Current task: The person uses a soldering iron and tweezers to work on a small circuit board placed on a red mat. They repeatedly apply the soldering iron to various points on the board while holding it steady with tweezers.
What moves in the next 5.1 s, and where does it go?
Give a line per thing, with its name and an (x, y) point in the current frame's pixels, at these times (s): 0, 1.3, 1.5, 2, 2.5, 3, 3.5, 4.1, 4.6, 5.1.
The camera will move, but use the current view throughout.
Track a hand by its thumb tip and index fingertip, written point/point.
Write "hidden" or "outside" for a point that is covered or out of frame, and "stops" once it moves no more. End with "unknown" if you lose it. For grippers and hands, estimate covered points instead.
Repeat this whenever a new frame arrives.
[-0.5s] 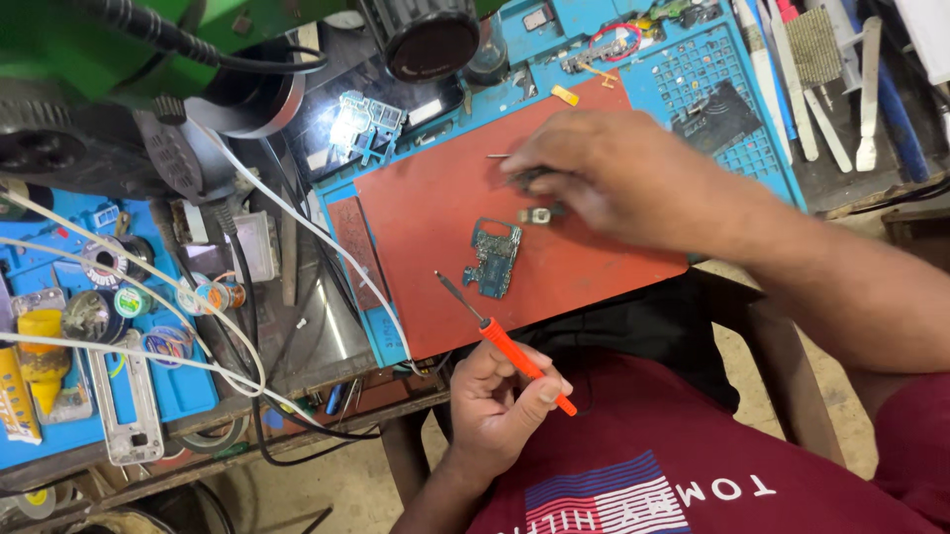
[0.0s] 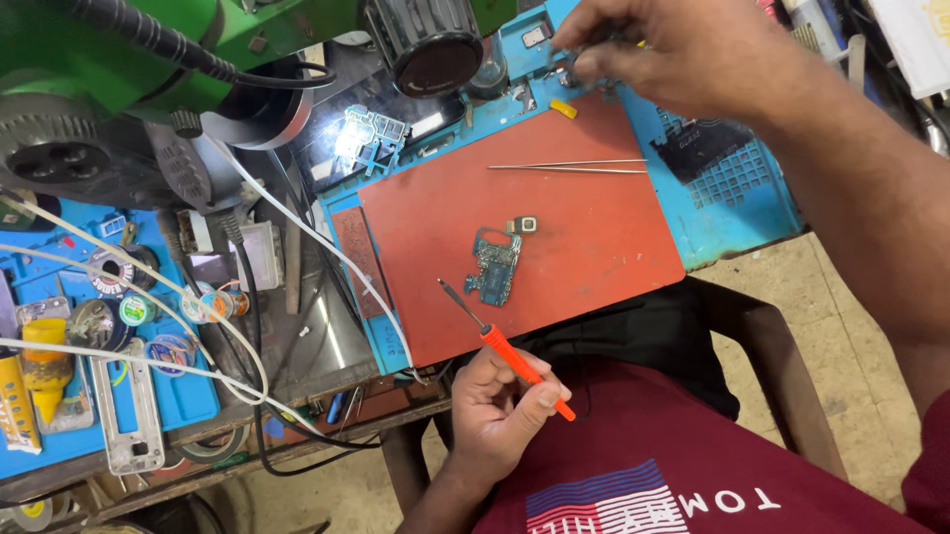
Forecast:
orange-handled soldering iron: (512, 356) (546, 357) (611, 323) (712, 201) (653, 256) (613, 283) (619, 264) (621, 269) (631, 255) (630, 259)
small green circuit board: (494, 267) (494, 267) (494, 267) (494, 266) (490, 242) stops
left hand: (550, 388)/(541, 371) (563, 391)/(569, 359) (639, 400)/(624, 385) (513, 294)/(462, 229) (470, 257)/(457, 185) (521, 276)/(429, 193) (520, 272)/(428, 186) stops
right hand: (586, 67)/(574, 42) (611, 297)/(591, 272) (613, 362)/(594, 336) (748, 202)/(687, 171) (616, 244)/(606, 224) (563, 272)/(563, 246) (571, 264)/(572, 238) (572, 262)/(568, 235) (582, 248)/(583, 229) (579, 254)/(578, 230)

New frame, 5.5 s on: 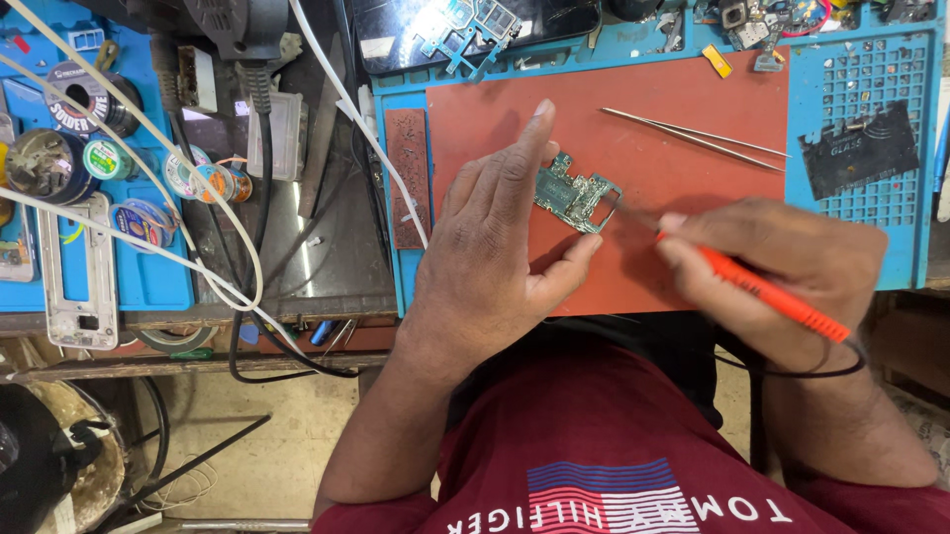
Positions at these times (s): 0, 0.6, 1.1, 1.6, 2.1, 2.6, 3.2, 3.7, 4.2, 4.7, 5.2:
orange-handled soldering iron: (729, 268) (719, 276) (723, 269) (716, 267) (714, 266) (704, 273) (710, 266) (701, 277) (696, 278) (701, 277) (712, 279)
left hand: (593, 244)/(539, 106) (563, 227)/(535, 111) (538, 213)/(537, 106) stops

